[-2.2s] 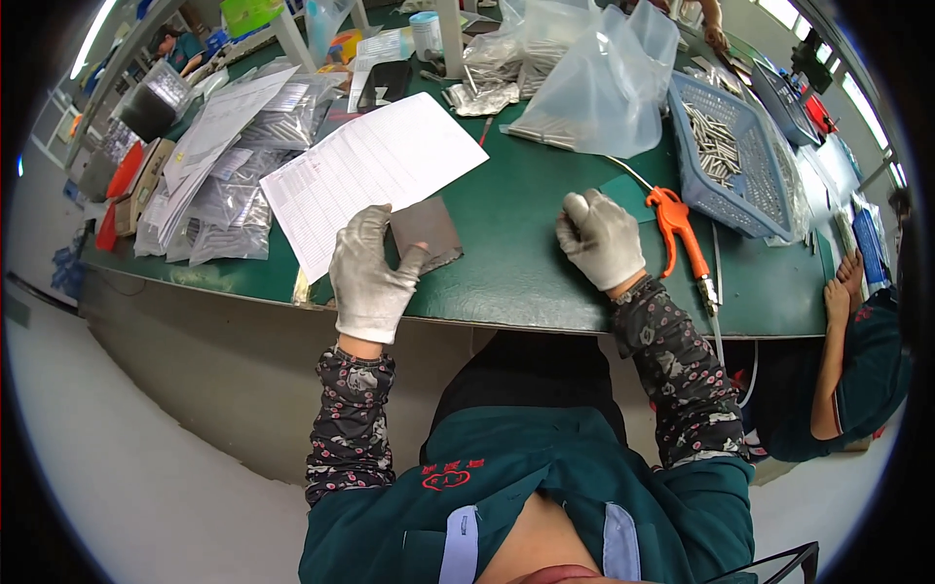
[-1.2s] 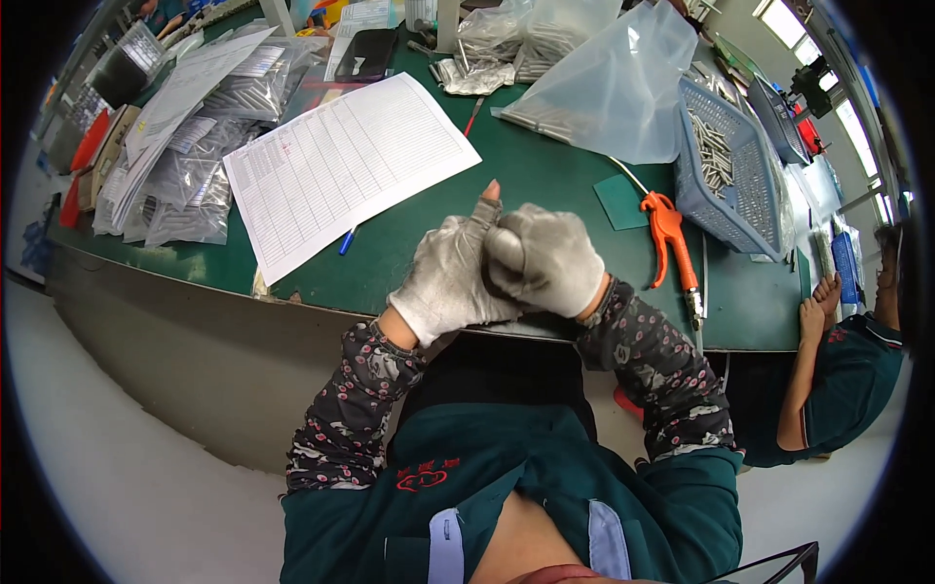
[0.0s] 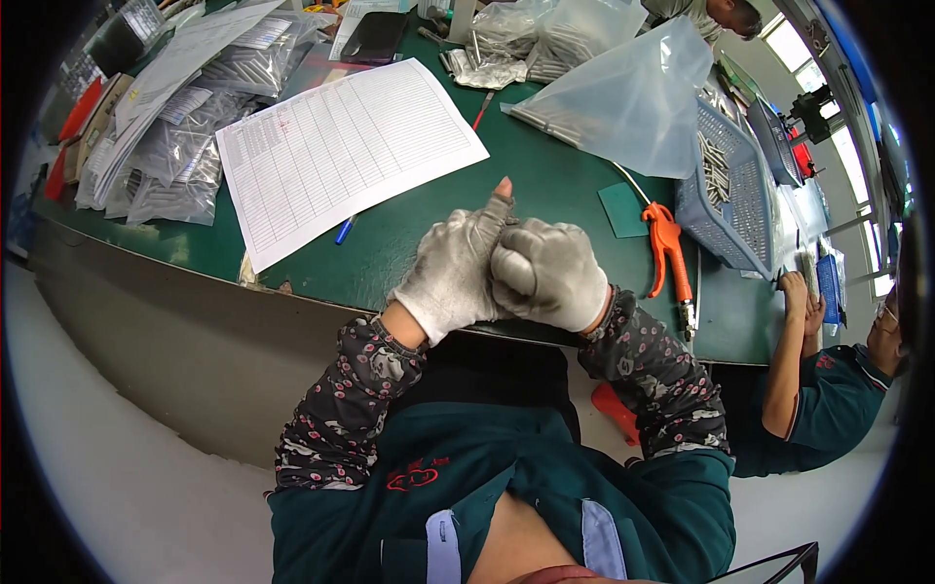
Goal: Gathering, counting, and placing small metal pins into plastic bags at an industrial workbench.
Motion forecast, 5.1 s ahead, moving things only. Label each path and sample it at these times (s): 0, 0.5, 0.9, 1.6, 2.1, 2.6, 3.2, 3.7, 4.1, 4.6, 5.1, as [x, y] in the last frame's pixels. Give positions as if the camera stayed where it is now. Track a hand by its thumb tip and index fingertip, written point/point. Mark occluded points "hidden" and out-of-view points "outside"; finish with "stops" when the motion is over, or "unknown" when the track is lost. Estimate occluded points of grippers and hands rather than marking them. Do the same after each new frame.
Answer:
brown sanding pad: hidden hidden hidden hidden [527, 276] [528, 268] [517, 246] [542, 253] [541, 253] [540, 252] [515, 242]
left hand: [524, 309]/[501, 173] [524, 306]/[501, 173] [524, 315]/[502, 179] [522, 316]/[503, 180] [520, 312]/[500, 184] [506, 314]/[503, 185] [498, 280]/[512, 216] [667, 279]/[657, 212] [613, 165]/[593, 162] [536, 217]/[534, 194] [508, 283]/[518, 203]
right hand: [501, 268]/[509, 252] [506, 280]/[522, 264] [506, 277]/[519, 261] [502, 265]/[518, 249] [501, 254]/[518, 240] [535, 210]/[544, 210] [609, 216]/[606, 227] [607, 214]/[591, 202] [614, 226]/[611, 237] [613, 223]/[614, 237] [613, 218]/[613, 232]

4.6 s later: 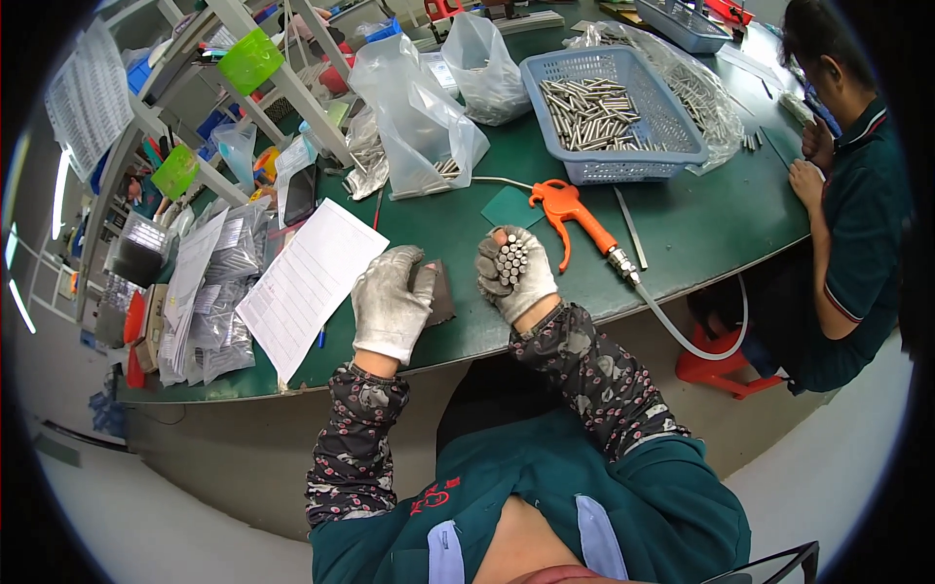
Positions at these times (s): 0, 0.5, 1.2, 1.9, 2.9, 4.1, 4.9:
aligned bundle of metal pins: [511, 260] [510, 256] [487, 237] [453, 211] hidden hidden hidden
left hand: [425, 269]/[416, 254] [457, 322]/[427, 261] [463, 329]/[405, 255] [452, 314]/[406, 239] [410, 184]/[419, 168] [405, 218]/[402, 165] [382, 284]/[368, 256]
right hand: [505, 229]/[506, 241] [507, 224]/[505, 237] [408, 290]/[415, 283] [414, 172]/[421, 187] [442, 161]/[441, 155] [576, 404]/[565, 380] [618, 127]/[614, 119]

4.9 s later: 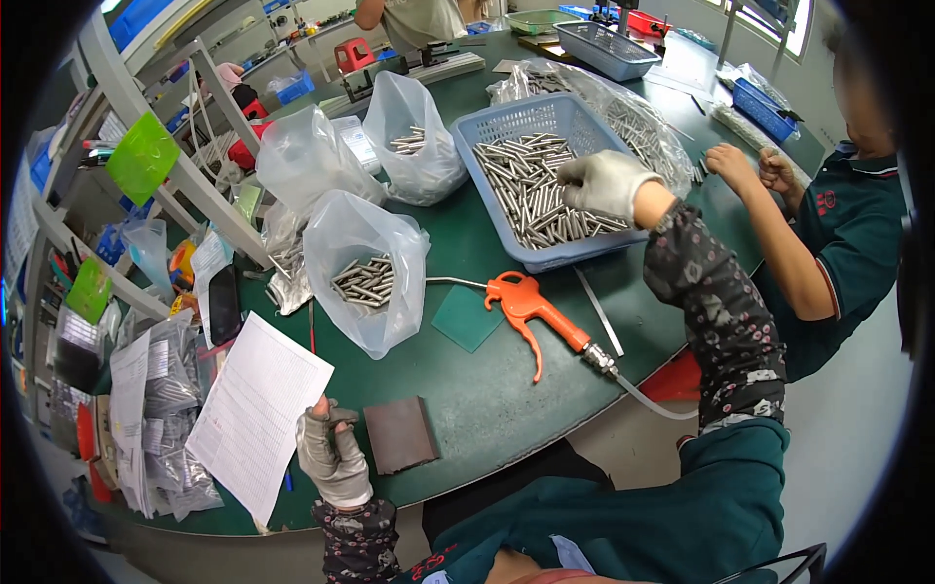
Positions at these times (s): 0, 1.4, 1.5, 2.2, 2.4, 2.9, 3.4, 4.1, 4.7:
left hand: [340, 422]/[317, 395] [375, 427]/[367, 405] [381, 425]/[372, 403] [391, 422]/[373, 398] [402, 410]/[386, 385] [393, 419]/[376, 394] [394, 419]/[373, 394] [382, 418]/[372, 393] [376, 411]/[367, 386]
right hand: [571, 195]/[563, 183] [562, 233]/[576, 209] unknown

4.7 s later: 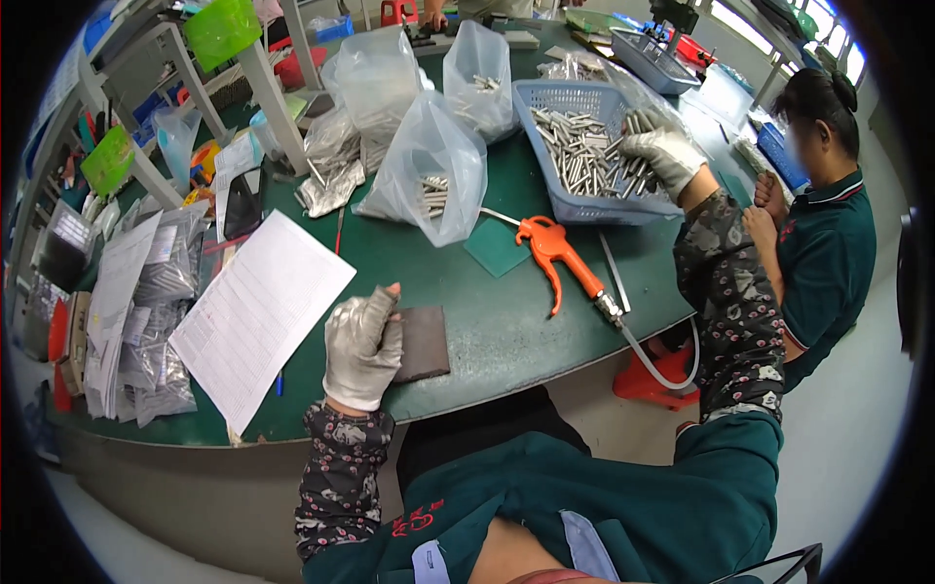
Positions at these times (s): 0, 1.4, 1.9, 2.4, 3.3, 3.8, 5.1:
handful of loose metal pins: [638, 150] [469, 307] [474, 316] [489, 327] [488, 334] [494, 340] [471, 342]
left hand: [395, 315]/[397, 283] [487, 343]/[444, 273] [477, 359]/[483, 296] [508, 356]/[502, 265] [500, 370]/[498, 304] [502, 356]/[501, 300] [475, 377]/[470, 327]
right hand: [618, 143]/[616, 126] [521, 311]/[490, 270] [520, 350]/[493, 333] [522, 351]/[519, 309] [554, 359]/[535, 337] [545, 352]/[528, 341] [487, 366]/[491, 316]

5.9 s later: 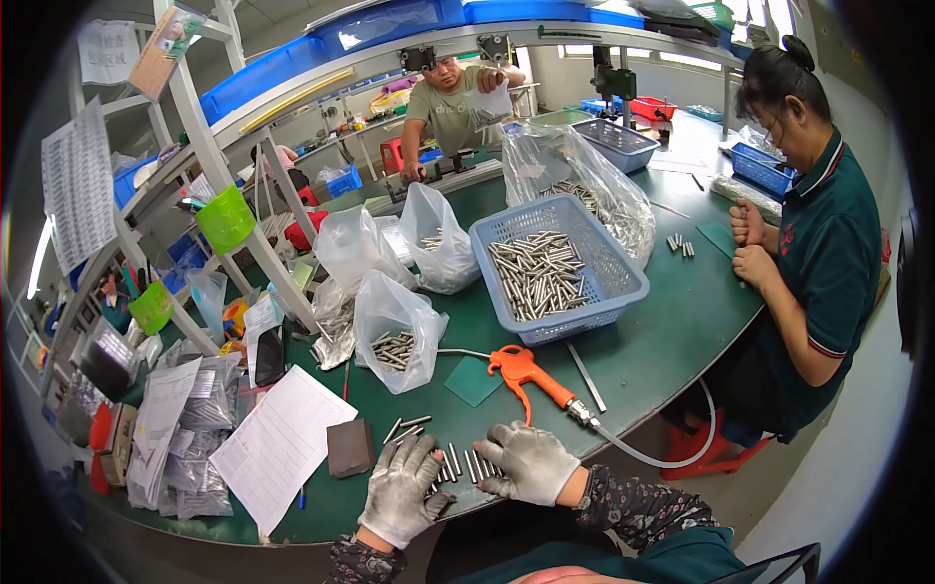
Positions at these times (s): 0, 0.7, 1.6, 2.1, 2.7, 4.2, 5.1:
left hand: [452, 494]/[441, 456] [457, 490]/[449, 448] [486, 476]/[473, 463] [479, 467]/[485, 457] [436, 476]/[421, 442] [452, 480]/[440, 465] [452, 492]/[438, 448]
right hand: [479, 486]/[481, 447] [486, 480]/[486, 444] [504, 477]/[498, 445] [521, 479]/[515, 445] [502, 496]/[484, 451] [489, 488]/[485, 457] [473, 504]/[471, 452]

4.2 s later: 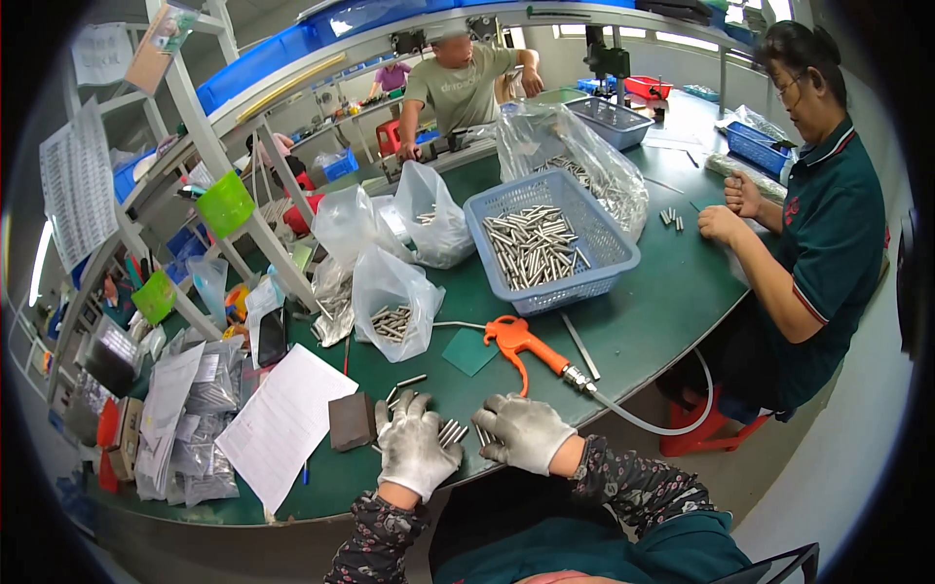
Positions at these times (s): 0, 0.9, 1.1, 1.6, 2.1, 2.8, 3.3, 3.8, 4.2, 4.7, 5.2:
handful of loose metal pins: [454, 432] [459, 440] [450, 440] [451, 435] [440, 441] [442, 442] [481, 431] stops
crumpled clear bag of pins: [330, 282] [330, 282] [330, 282] [330, 282] [330, 282] [330, 282] [330, 282] [359, 256] [373, 240] stops
left hand: [450, 445]/[438, 431] [450, 458]/[435, 413] [448, 459]/[431, 416] [449, 473]/[437, 429] [440, 480]/[414, 428] [433, 477]/[405, 429] [456, 481]/[438, 432] [459, 473]/[460, 449] [472, 475]/[472, 452] stops
right hand: [486, 453]/[481, 422] [471, 467]/[468, 417] [462, 472]/[446, 427] [469, 467]/[451, 435] [469, 473]/[452, 439] [468, 466]/[447, 426] [333, 228]/[330, 209] [344, 173]/[351, 167] [374, 150]/[379, 144] [399, 159]/[401, 151] [399, 157]/[402, 151]

